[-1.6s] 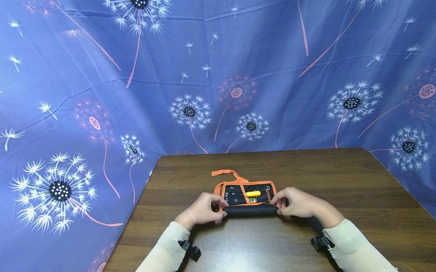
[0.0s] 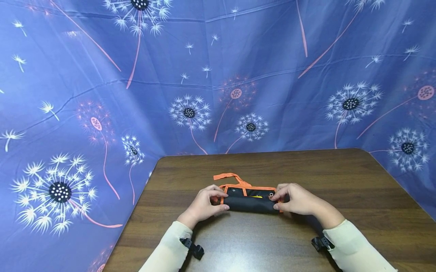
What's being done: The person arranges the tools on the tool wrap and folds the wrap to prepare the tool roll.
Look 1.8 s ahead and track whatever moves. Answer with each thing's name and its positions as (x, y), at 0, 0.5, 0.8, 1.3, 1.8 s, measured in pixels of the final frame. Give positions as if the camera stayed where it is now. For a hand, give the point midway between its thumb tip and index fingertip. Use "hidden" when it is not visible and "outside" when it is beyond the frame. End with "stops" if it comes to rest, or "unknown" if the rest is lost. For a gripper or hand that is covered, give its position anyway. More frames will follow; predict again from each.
right hand: (277, 206) (280, 209) (279, 205) (281, 198) (282, 201)

